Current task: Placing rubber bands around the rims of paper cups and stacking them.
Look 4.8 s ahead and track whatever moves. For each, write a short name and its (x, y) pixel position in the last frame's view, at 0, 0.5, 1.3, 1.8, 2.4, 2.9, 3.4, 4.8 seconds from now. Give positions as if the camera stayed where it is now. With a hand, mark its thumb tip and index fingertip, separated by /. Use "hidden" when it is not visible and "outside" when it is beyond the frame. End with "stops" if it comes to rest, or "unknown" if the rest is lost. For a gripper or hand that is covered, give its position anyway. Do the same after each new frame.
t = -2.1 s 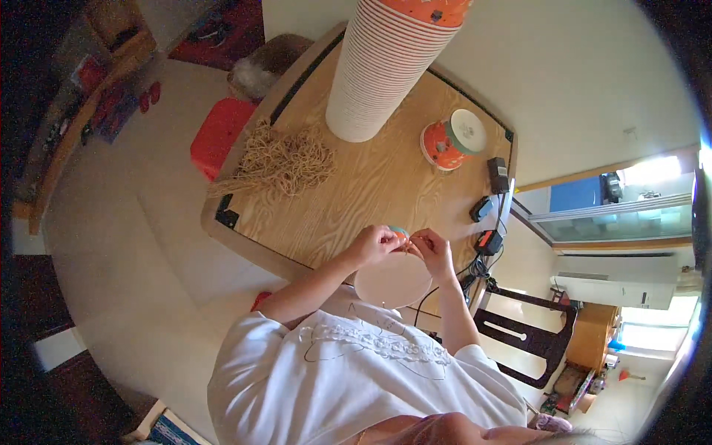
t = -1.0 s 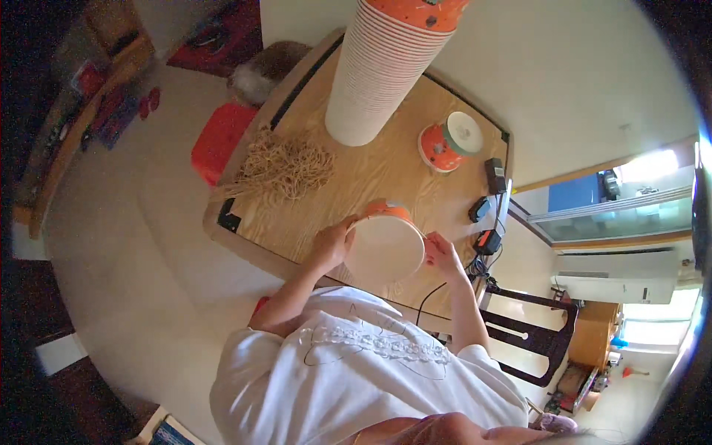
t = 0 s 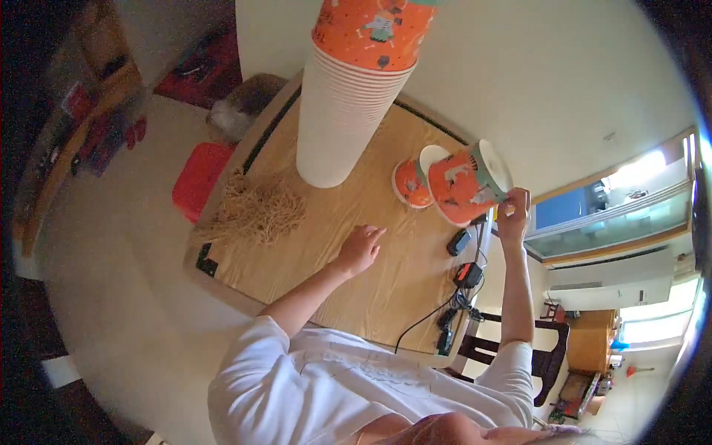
orange printed paper cup: (467, 184) (449, 164) (430, 172) stops
orange printed paper cup: (373, 28) (373, 28) (373, 28) (373, 28) (373, 28) (373, 28) (373, 28) (464, 163)
left hand: (378, 249)/(383, 230) (392, 211)/(399, 198) (394, 210)/(402, 199) (394, 210)/(402, 200) (392, 212)/(403, 200) (393, 211)/(401, 198) (369, 243)/(375, 229) (309, 199)/(309, 173)
right hand: (505, 204)/(508, 197) (482, 183)/(482, 175) (458, 196)/(456, 187) (461, 197)/(455, 189) (459, 193)/(458, 189) (457, 194)/(454, 190) (457, 188)/(454, 181) (523, 217)/(527, 207)

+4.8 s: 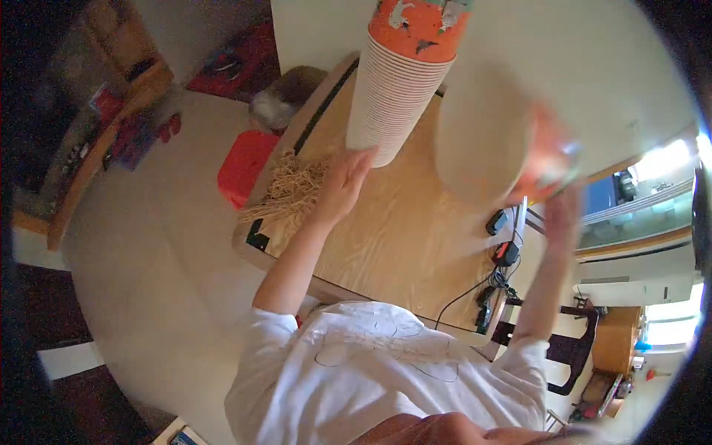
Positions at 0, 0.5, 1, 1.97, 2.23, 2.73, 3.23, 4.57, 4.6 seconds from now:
orange printed paper cup: (506, 139) (397, 257) (401, 259) (401, 259) (401, 259) (401, 259) (401, 259) (415, 269) (414, 269)
piece of tan twine: hidden hidden hidden (371, 252) (380, 256) (397, 249) (359, 241) (415, 278) (414, 278)
left hand: (374, 167)/(373, 145) (367, 245)/(368, 232) (364, 193)/(358, 194) (371, 263)/(367, 261) (350, 269)/(348, 265) (395, 257)/(393, 248) (352, 246)/(352, 245) (419, 282)/(417, 280) (418, 282)/(415, 280)
right hand: (558, 189)/(561, 180) (437, 251)/(428, 248) (446, 246)/(448, 237) (385, 247)/(377, 249) (416, 243)/(410, 243) (404, 254)/(402, 254) (432, 248)/(436, 235) (431, 284)/(432, 282) (430, 284)/(431, 282)

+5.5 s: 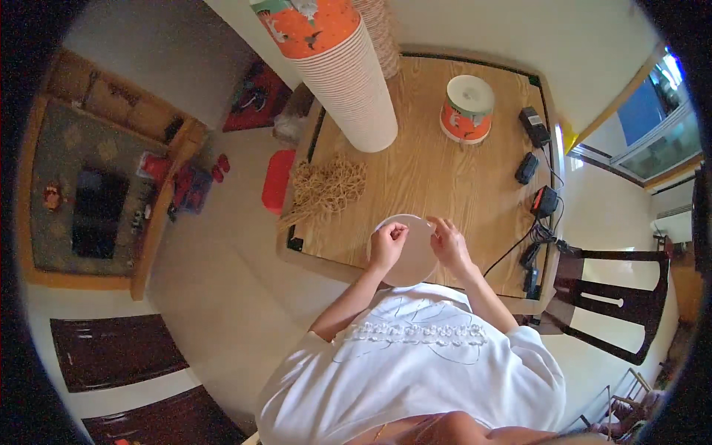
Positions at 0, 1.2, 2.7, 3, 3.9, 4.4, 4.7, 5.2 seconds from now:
orange printed paper cup: (404, 249) (400, 252) (395, 251) (397, 250) (423, 254) stops
piece of tan twine: (405, 230) (408, 234) (412, 220) (413, 218) (417, 208) (419, 217) stops
left hand: (407, 231)/(404, 231) (410, 236)/(410, 231) (409, 227)/(407, 225) (409, 227)/(406, 215) (422, 215)/(423, 216) (424, 221)/(424, 222) (421, 219)/(422, 221) (409, 221)/(410, 219)
right hand: (437, 236)/(432, 219) (420, 233)/(421, 231) (418, 222)/(414, 220) (419, 217)/(419, 214) (422, 206)/(419, 201) (422, 217)/(420, 214) (425, 215)/(427, 213) (424, 212)/(426, 211)

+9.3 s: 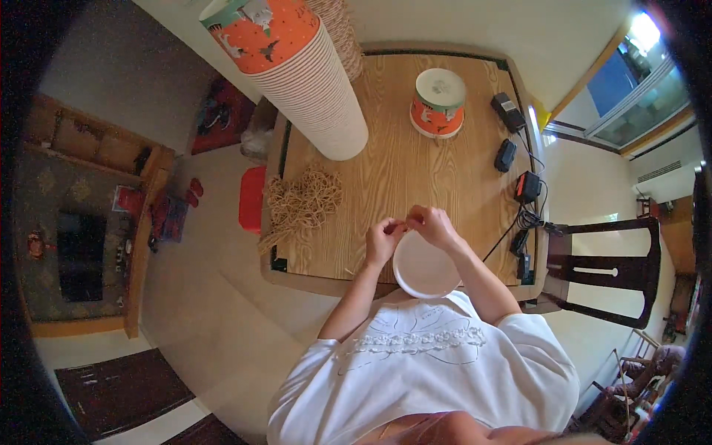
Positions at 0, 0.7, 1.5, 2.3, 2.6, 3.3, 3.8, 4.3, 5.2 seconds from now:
orange printed paper cup: (427, 261) (430, 262) (429, 265) (430, 265) (432, 264) (434, 264) (432, 266) (433, 264) (403, 254)
piece of tan twine: (404, 225) (404, 227) (401, 226) (402, 227) (400, 227) (402, 223) (401, 222) (406, 222) (417, 210)
left hand: (403, 226)/(401, 224) (403, 229)/(404, 224) (395, 225)/(397, 223) (398, 231)/(399, 226) (398, 227)/(401, 229) (398, 220)/(399, 223) (394, 217)/(393, 218) (402, 224)/(403, 221) (414, 207)/(414, 205)
right hand: (411, 223)/(413, 218) (408, 226)/(411, 218) (409, 227)/(409, 221) (409, 225)/(408, 223) (410, 223)/(410, 221) (408, 224)/(411, 222) (408, 224)/(412, 222) (411, 223)/(414, 222) (417, 208)/(422, 215)

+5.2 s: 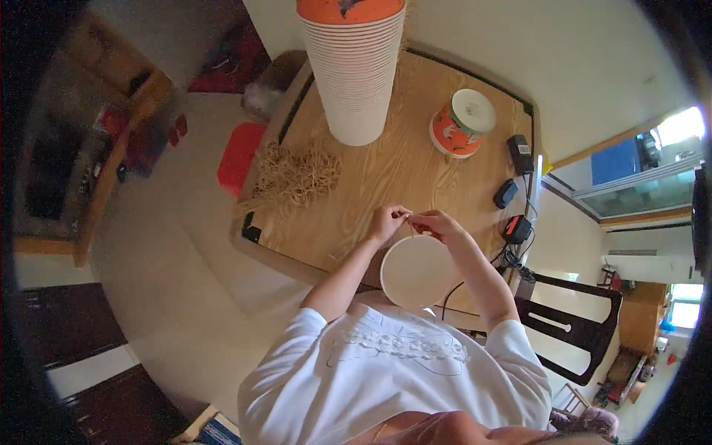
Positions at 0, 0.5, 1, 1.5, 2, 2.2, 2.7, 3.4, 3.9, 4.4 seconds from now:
orange printed paper cup: (418, 270) (404, 272) (401, 272) (409, 280) (430, 262) (441, 255) (431, 289) stops
piece of tan twine: (411, 219) (409, 227) (413, 229) (414, 240) (384, 230) (376, 217) (390, 248) (387, 247) (394, 248) (397, 255)
left hand: (408, 215)/(408, 214) (401, 213)/(399, 212) (409, 231)/(409, 229) (408, 237)/(406, 234) (380, 233)/(382, 229) (352, 226)/(357, 223) (350, 234)/(356, 219) (384, 244)/(386, 239) (378, 251)/(378, 251) (389, 254)/(388, 254)
right hand: (411, 218)/(414, 226) (416, 233)/(417, 238) (417, 234)/(417, 238) (421, 242)/(422, 245) (447, 225)/(440, 215) (457, 235)/(453, 226) (417, 280)/(409, 276) (394, 252)/(399, 235) (409, 253)/(406, 248) (409, 256)/(406, 255)

